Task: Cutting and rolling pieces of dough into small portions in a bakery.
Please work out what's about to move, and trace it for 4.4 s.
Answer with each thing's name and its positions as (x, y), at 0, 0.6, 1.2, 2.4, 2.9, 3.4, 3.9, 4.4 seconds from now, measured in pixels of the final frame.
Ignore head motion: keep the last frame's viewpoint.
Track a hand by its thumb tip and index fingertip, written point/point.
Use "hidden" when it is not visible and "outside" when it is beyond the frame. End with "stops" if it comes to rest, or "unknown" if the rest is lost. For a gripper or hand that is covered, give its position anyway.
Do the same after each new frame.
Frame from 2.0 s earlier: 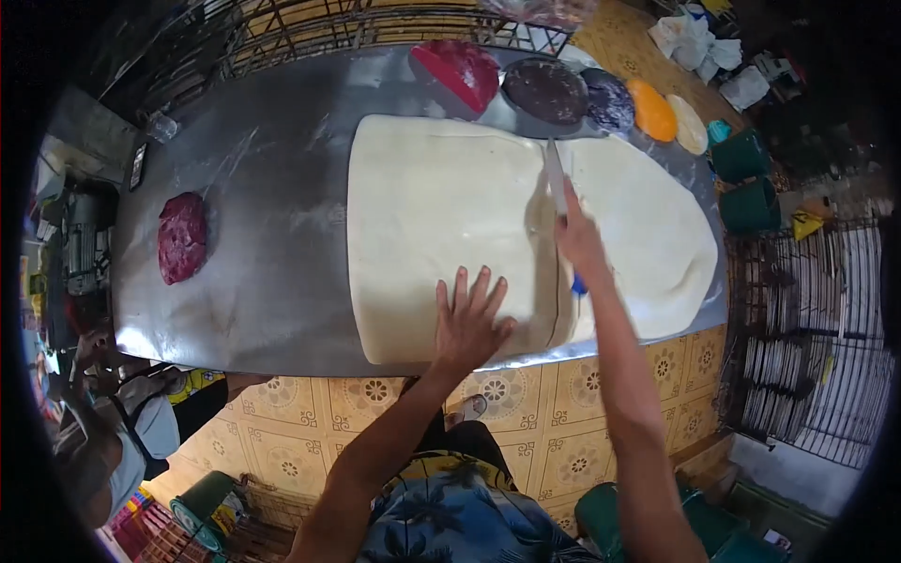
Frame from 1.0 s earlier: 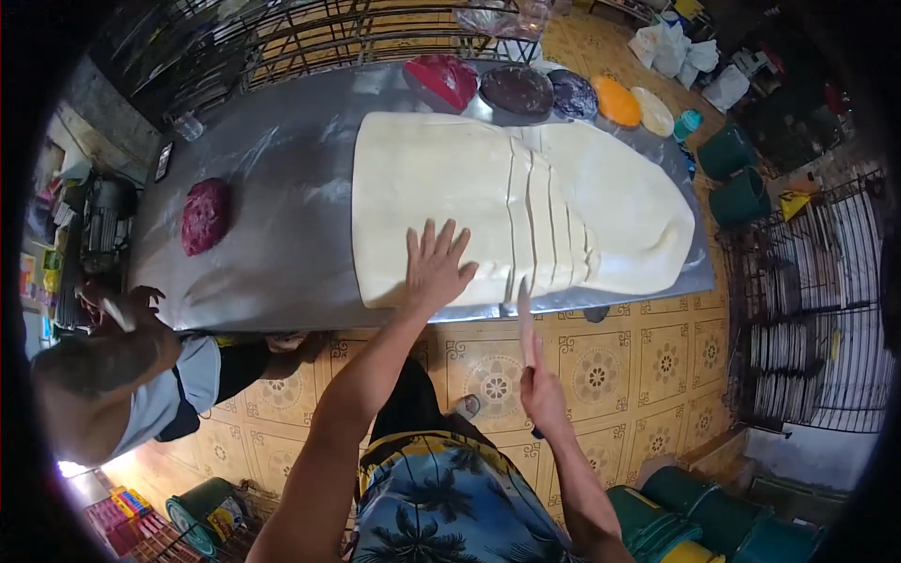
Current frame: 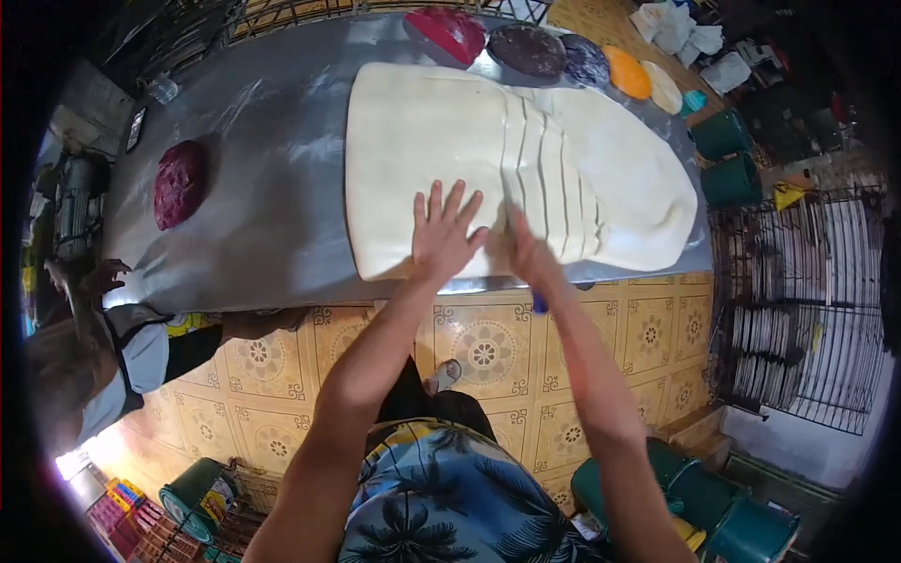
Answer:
blue-handled knife: (520, 242) (517, 203) (513, 144) (481, 99) (484, 280) (481, 245) (467, 104) (463, 319)
left hand: (486, 229)/(479, 192) (468, 238)/(459, 200) (473, 236)/(467, 198) (455, 240)/(447, 203) (451, 227)/(441, 190) (432, 240)/(422, 200) (438, 246)/(429, 207) (430, 228)/(421, 193)
right hand: (512, 244)/(520, 204) (517, 223)/(531, 181) (499, 142)/(502, 112) (473, 100)/(471, 76) (476, 285)/(484, 242) (479, 270)/(494, 225) (456, 102)/(459, 78) (459, 321)/(467, 277)

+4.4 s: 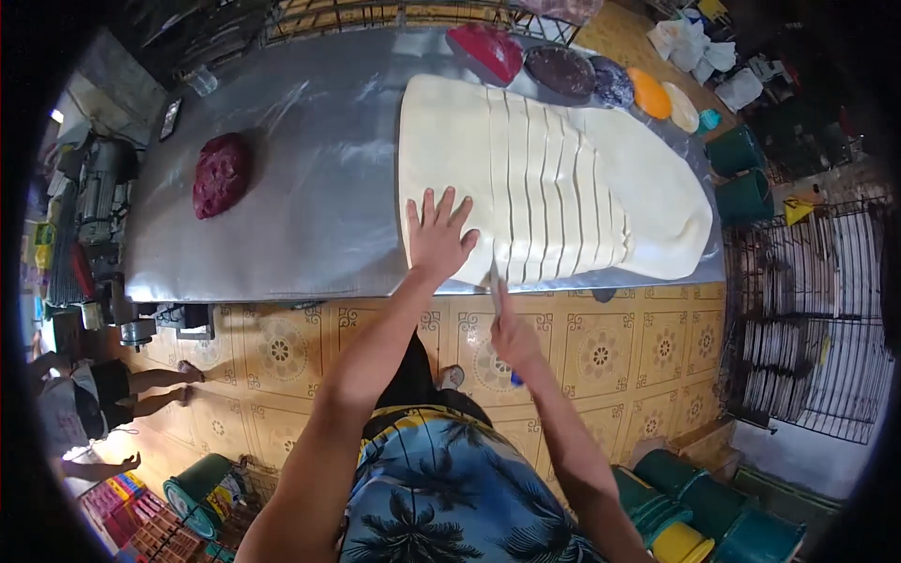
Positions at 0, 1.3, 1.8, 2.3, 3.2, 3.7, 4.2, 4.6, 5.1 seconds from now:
blue-handled knife: (503, 318) (493, 238) (497, 329) (470, 104) (474, 356) (459, 119) (458, 185) (448, 338) (490, 256)
left hand: (474, 232)/(466, 199) (460, 233)/(451, 199) (439, 235)/(426, 202) (444, 247)/(435, 213) (431, 239)/(420, 204) (435, 260)/(429, 225) (435, 248)/(427, 212) (413, 241)/(404, 209) (446, 123)/(444, 96)
right hand: (498, 320)/(507, 279) (488, 239)/(492, 197) (493, 345)/(507, 305) (466, 107)/(468, 83) (472, 369)/(481, 329) (452, 124)/(459, 97) (447, 183)/(454, 146) (448, 361)/(456, 322) (485, 282)/(507, 247)

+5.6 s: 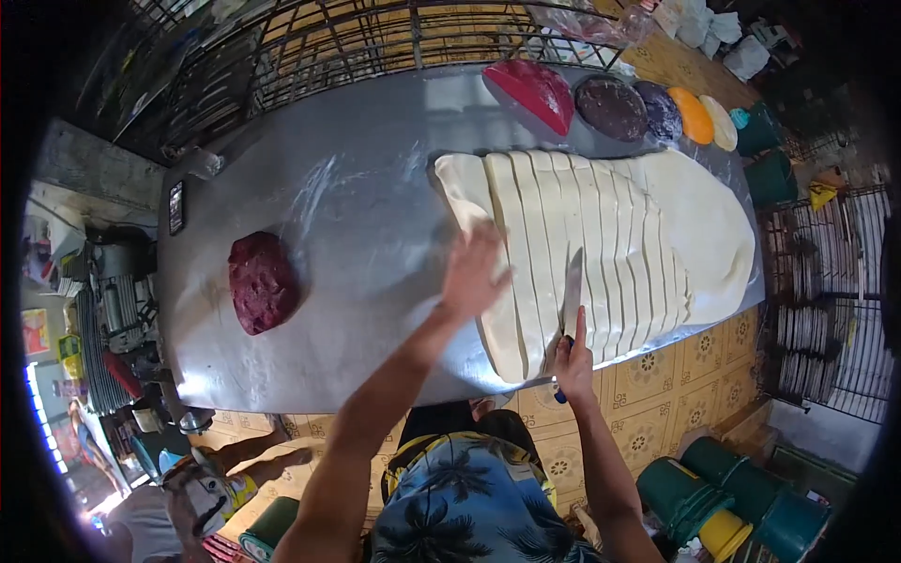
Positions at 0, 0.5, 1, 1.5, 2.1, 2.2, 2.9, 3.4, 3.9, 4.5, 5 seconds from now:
blue-handled knife: (569, 324) (561, 318) (565, 320) (544, 322) (465, 191) (469, 203) (511, 429) (500, 235) (505, 303) (534, 348) (506, 201)
long uneven dough strip: (487, 267) (473, 270) (478, 271) (464, 268) (448, 263) (447, 263) (449, 287) (446, 266) stops
long straight dough strip: hidden hidden hidden hidden hidden hidden (481, 285) (481, 263) stops
left hand: (499, 265)/(495, 229) (470, 294)/(460, 266) (471, 355)/(464, 328) (442, 269)/(438, 254) (485, 392)/(491, 375) (483, 389)/(488, 372) (463, 375)/(465, 370) (495, 389)/(498, 367) (492, 381)/(493, 364) (502, 376)/(505, 353) (510, 380)/(512, 356)
right hand: (566, 342)/(587, 309) (554, 333)/(575, 300) (558, 336)/(577, 303) (542, 344)/(561, 305) (462, 195)/(465, 158) (464, 204)/(466, 167) (520, 449)/(520, 414) (500, 246)/(503, 204) (502, 301)/(502, 259) (535, 370)/(546, 331) (503, 206)/(498, 169)

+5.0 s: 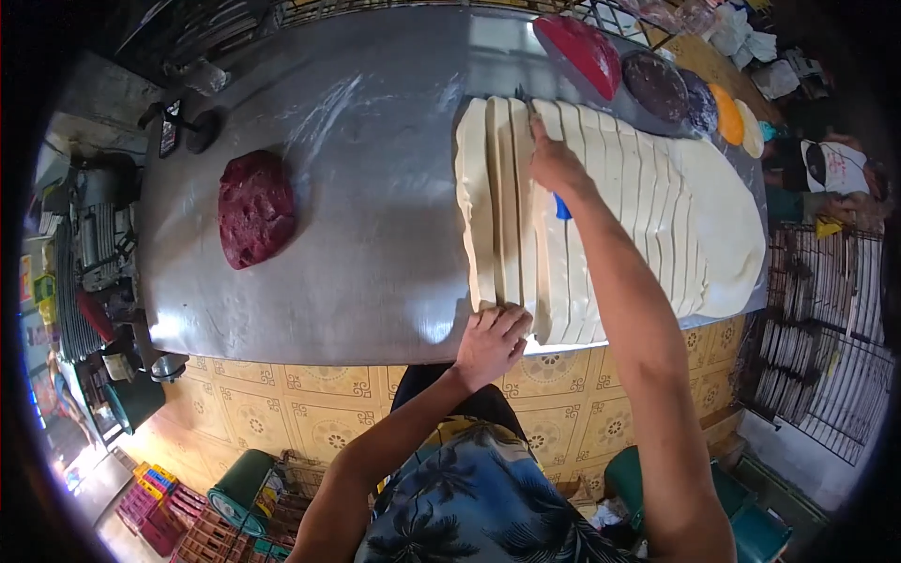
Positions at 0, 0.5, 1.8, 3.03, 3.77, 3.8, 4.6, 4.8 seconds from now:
blue-handled knife: (543, 152) (540, 352) (641, 279) stops
long uneven dough strip: (474, 208) (474, 208) (420, 248) (480, 306) (482, 283) (482, 282) (482, 317) (502, 287)
long straight dough strip: (505, 205) (507, 211) (498, 180) stops
left hand: (522, 344)/(529, 318) (515, 329)/(522, 307) (342, 321)/(341, 313) (394, 332)/(400, 341) (414, 335)/(415, 337) (409, 334)/(414, 337) (358, 295)/(371, 305) (385, 310)/(385, 313)
right hand: (538, 157)/(537, 119) (537, 361)/(548, 319) (473, 283)/(489, 263) (419, 350)/(424, 341) (431, 345)/(413, 329) (429, 349)/(414, 334) (403, 368)/(397, 355) (413, 307)/(405, 270)

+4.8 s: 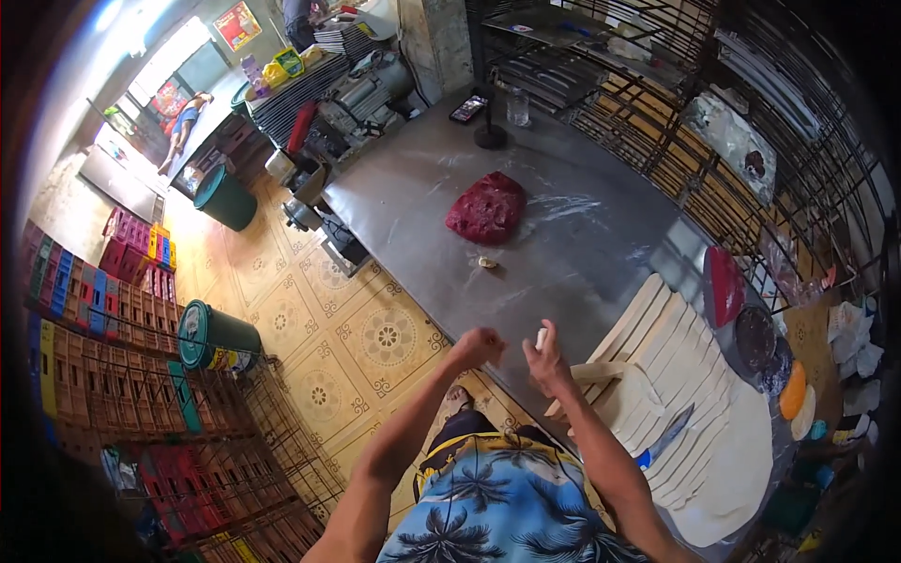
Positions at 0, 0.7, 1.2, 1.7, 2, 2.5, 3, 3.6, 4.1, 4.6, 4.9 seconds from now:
left hand: (500, 335)/(494, 339) (508, 347)/(498, 358) (488, 334)/(482, 333) (500, 352)/(496, 353) (494, 327)/(481, 340) (490, 322)/(480, 330) (518, 379)/(511, 370) (517, 347)/(509, 358) (525, 375)/(522, 365) (529, 347)/(520, 358) (516, 320)/(505, 317)
right hand: (525, 344)/(539, 322) (504, 375)/(511, 369) (483, 386)/(486, 380) (490, 373)/(505, 344) (486, 360)/(494, 353) (486, 377)/(490, 372) (512, 385)/(519, 366) (518, 384)/(523, 383) (524, 376)/(523, 352) (528, 377)/(531, 376) (512, 375)/(516, 369)

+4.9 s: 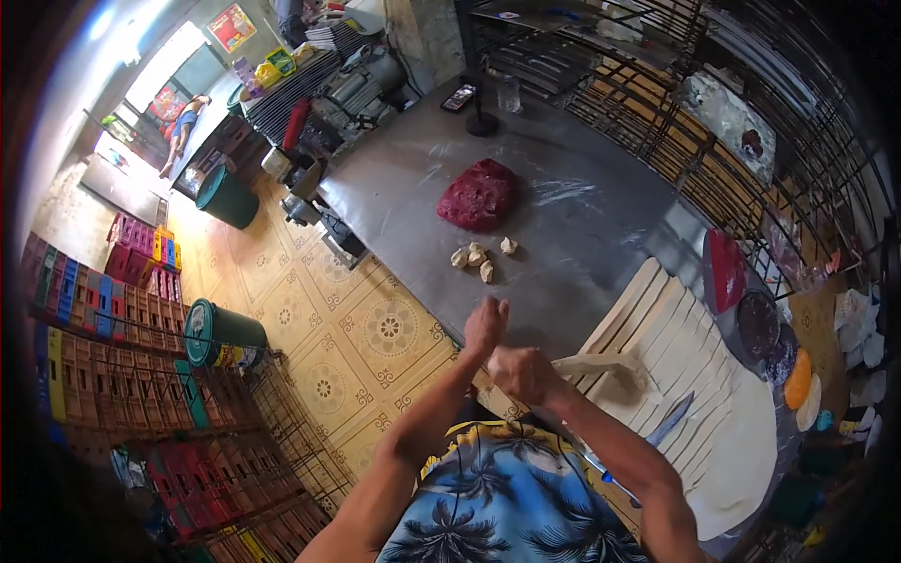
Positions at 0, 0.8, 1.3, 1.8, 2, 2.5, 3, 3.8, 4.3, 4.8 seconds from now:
long uneven dough strip: (577, 363) (586, 368) (587, 376) (584, 372) (580, 373) (585, 377) (584, 372) (578, 375) stops
left hand: (509, 307)/(499, 304) (522, 332)/(516, 342) (527, 365)/(523, 359) (521, 333)/(513, 345) (511, 314)/(503, 313) (525, 345)/(517, 353) (509, 307)/(497, 290) (513, 318)/(504, 323) (527, 345)/(521, 353) (506, 302)/(498, 294)
right hand: (504, 362)/(508, 356) (522, 365)/(528, 367) (522, 367)/(524, 346) (519, 367)/(526, 365) (506, 368)/(510, 364) (521, 367)/(527, 355) (519, 348)/(527, 341) (508, 378)/(511, 377) (524, 374)/(531, 357) (514, 357)/(519, 344)

